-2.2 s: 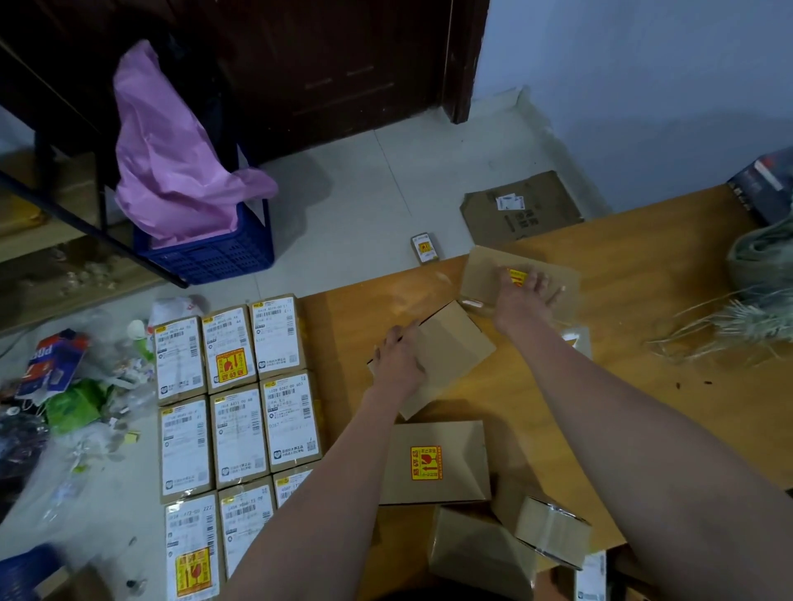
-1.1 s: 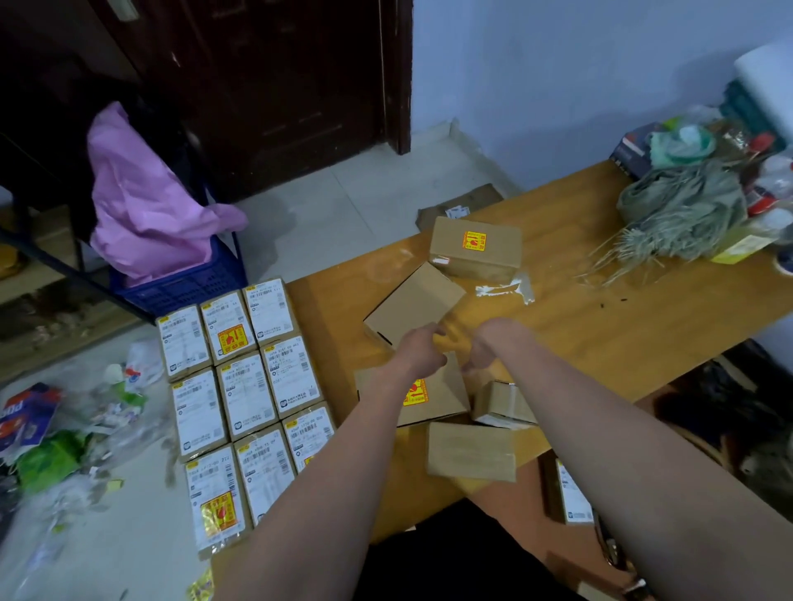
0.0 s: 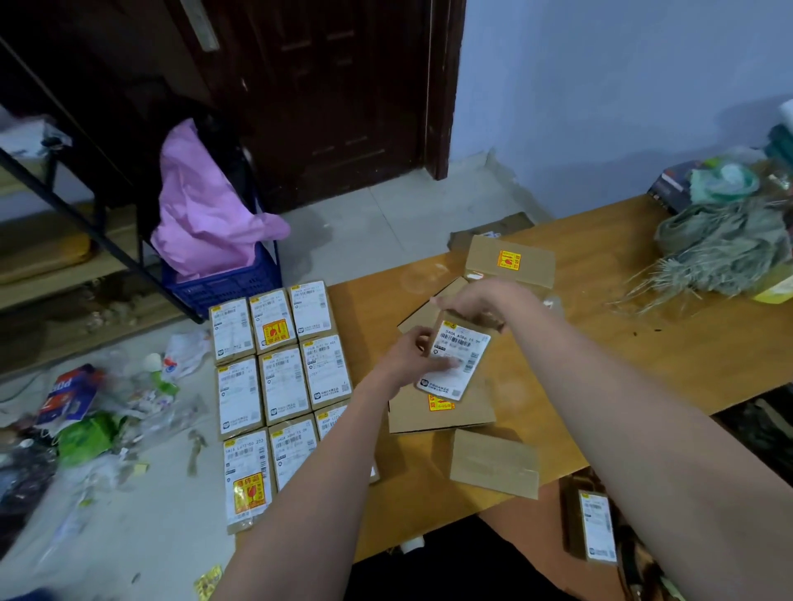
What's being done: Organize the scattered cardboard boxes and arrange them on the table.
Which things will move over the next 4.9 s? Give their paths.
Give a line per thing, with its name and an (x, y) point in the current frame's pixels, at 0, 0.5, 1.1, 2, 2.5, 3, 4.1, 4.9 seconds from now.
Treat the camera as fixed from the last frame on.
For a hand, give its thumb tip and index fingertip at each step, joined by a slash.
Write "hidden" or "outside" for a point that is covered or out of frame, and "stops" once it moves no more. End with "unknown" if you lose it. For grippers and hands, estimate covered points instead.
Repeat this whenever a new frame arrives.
small taped cardboard box with white shipping label: (455, 357) (386, 327) (361, 298) (352, 306) (349, 299) stops
small taped cardboard box with shipping label and side fragile sticker: (494, 463) (494, 463) (494, 463) (494, 463) (494, 463) (494, 463) (494, 463) (485, 422)
left hand: (456, 362)/(438, 337) (387, 320)/(379, 332) (324, 310)/(318, 293) (325, 316)/(310, 282) (339, 303)/(327, 280) (383, 332)/(383, 314) (456, 416)/(443, 417) (452, 402)/(442, 401)
right hand: (436, 300)/(462, 318) (386, 327)/(393, 326) (361, 291)/(369, 292) (351, 295)/(363, 294) (363, 291)/(368, 290) (400, 317)/(401, 315) (494, 411)/(500, 405) (486, 398)/(521, 389)

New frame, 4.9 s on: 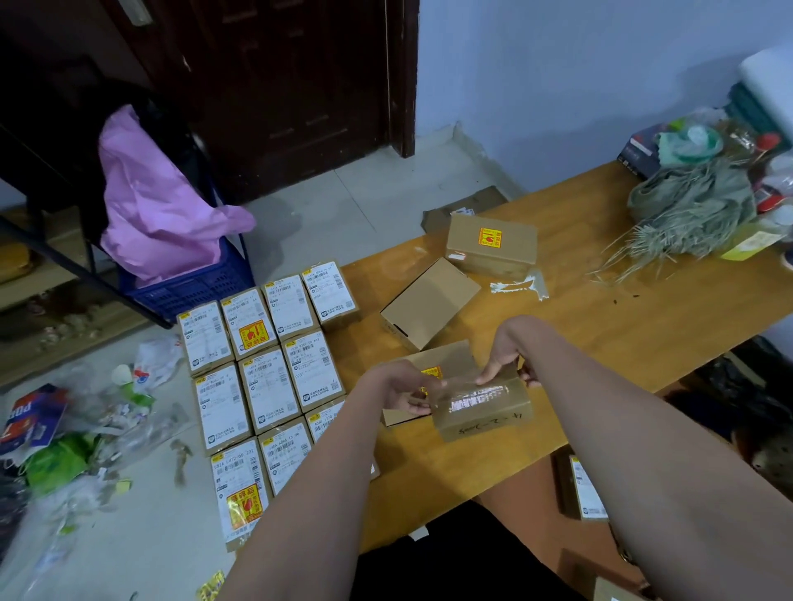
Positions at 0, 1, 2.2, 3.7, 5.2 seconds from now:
small taped cardboard box with shipping label and side fragile sticker: (482, 406) (374, 287) (361, 258) (366, 277) (366, 277)
left hand: (448, 392)/(437, 390) (379, 318)/(357, 290) (347, 295)/(326, 256) (381, 312)/(384, 315) (427, 350)/(401, 308)
right hand: (483, 384)/(516, 371) (384, 269)/(396, 273) (369, 264)/(384, 249) (437, 285)/(450, 270) (459, 286)/(463, 297)

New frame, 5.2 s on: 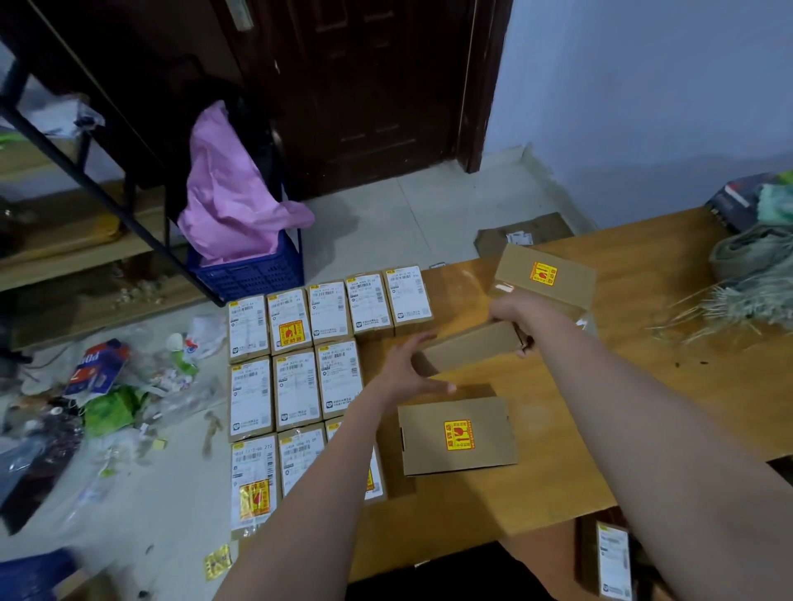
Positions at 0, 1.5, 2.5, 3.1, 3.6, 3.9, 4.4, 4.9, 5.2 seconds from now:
flat cardboard box with white barcode label: (468, 348) (461, 382) (430, 358) (421, 356) (413, 354) stops
left hand: (456, 386)/(437, 336) (421, 351)/(408, 344) (367, 370)/(362, 348) (363, 379)/(355, 344) (361, 379)/(352, 346) (357, 376)/(354, 347) (355, 373)/(354, 348) (363, 374)/(360, 351) (384, 383)/(386, 371)
right hand: (501, 324)/(503, 336) (433, 313)/(439, 308) (455, 358)/(478, 348) (451, 356)/(466, 352) (444, 352)/(463, 351) (442, 350)/(455, 347) (442, 351)/(455, 348) (452, 356)/(464, 349) (479, 373)/(496, 363)

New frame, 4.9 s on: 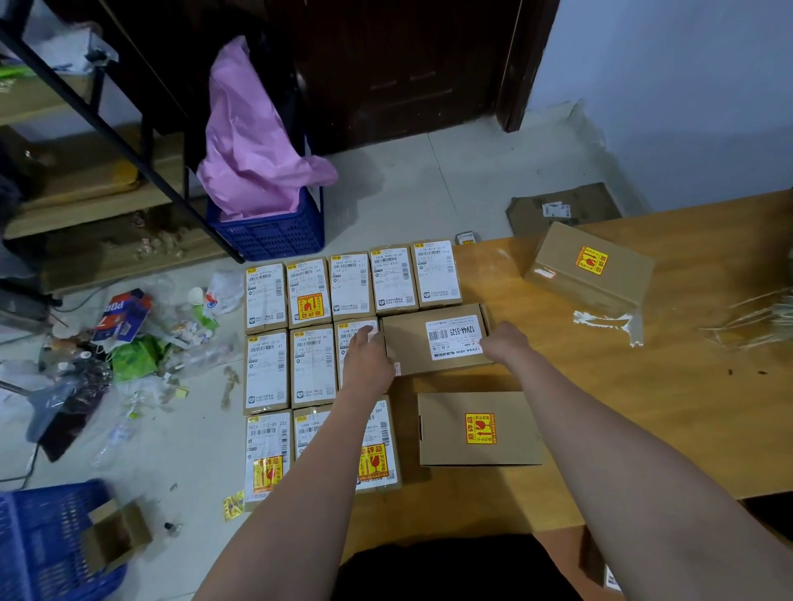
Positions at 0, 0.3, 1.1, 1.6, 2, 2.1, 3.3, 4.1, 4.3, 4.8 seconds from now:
flat cardboard box with barcode label and fragile stickers: (480, 429) (480, 429) (477, 429) (495, 393) (489, 377) (488, 384) (494, 434) (473, 398) (476, 400) (460, 404)
left hand: (384, 358)/(382, 332) (407, 370)/(409, 357) (440, 413)/(420, 396) (445, 396)/(448, 379) (454, 408)/(439, 376) (451, 402)/(435, 384) (453, 409)/(436, 381) (399, 381)/(409, 397) (391, 389)/(392, 376) (380, 415)/(379, 363)
right hand: (481, 345)/(494, 338) (509, 368)/(528, 357) (514, 415)/(524, 419) (522, 367)/(537, 372) (552, 360)/(546, 390) (554, 340)/(540, 385) (503, 415)/(496, 388) (515, 396)/(516, 398) (518, 401)/(522, 403) (496, 402)/(508, 401)

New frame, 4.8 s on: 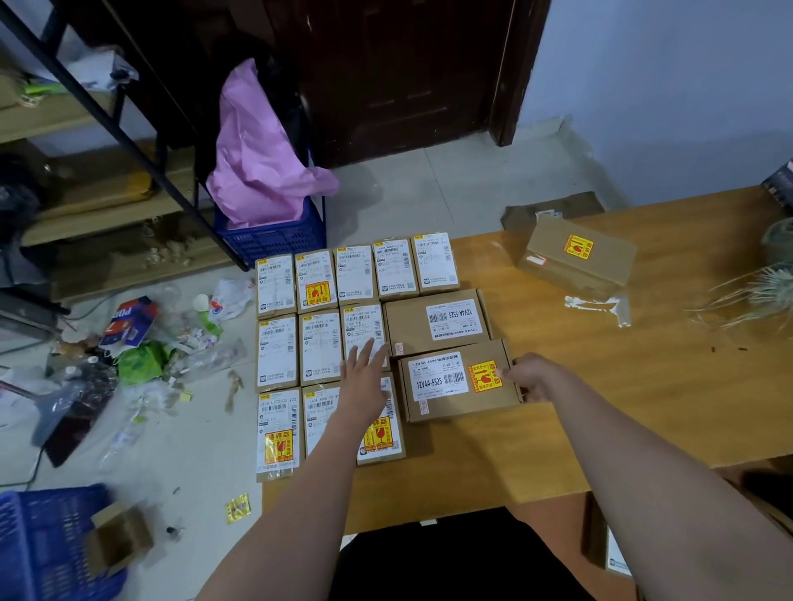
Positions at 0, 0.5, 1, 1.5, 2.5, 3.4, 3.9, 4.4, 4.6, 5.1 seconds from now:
left hand: (385, 389)/(383, 341) (386, 394)/(377, 346) (384, 394)/(377, 342) (378, 370)/(368, 335) (281, 290)/(255, 271) (286, 293)/(258, 275) (283, 292)/(258, 274) (260, 332)/(236, 333) (266, 354)/(255, 359) (270, 362)/(262, 361)
right hand: (493, 376)/(505, 377) (486, 377)/(496, 378) (481, 376)/(503, 372) (476, 349)/(502, 346) (428, 267)/(451, 251) (430, 270)/(437, 261) (430, 272)/(460, 246) (404, 286)/(417, 283) (388, 323)/(383, 320) (384, 335)/(381, 331)

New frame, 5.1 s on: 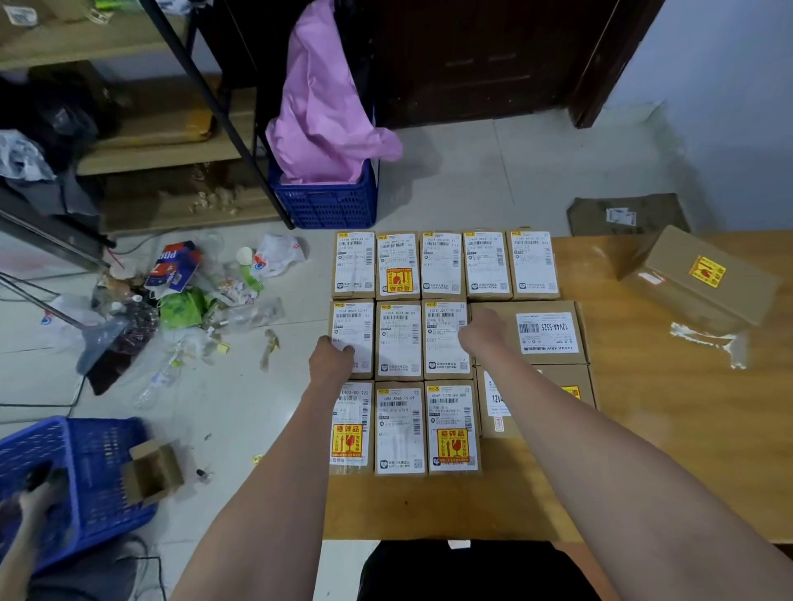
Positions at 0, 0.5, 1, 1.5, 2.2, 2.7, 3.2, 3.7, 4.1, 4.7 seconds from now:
left hand: (345, 348)/(334, 345) (348, 348)/(335, 344) (344, 350)/(323, 340) (342, 397)/(332, 406) (347, 416)/(340, 417) (349, 410)/(326, 408) (500, 376)/(489, 327) (522, 407)/(523, 337) (522, 402)/(524, 339) (605, 316)/(592, 283)
right hand: (472, 340)/(468, 333) (470, 336)/(470, 331) (480, 341)/(481, 337) (481, 396)/(483, 379) (475, 410)/(476, 394) (482, 406)/(485, 389) (559, 393)/(570, 336) (559, 405)/(564, 325) (557, 396)/(563, 325) (602, 327)/(634, 279)

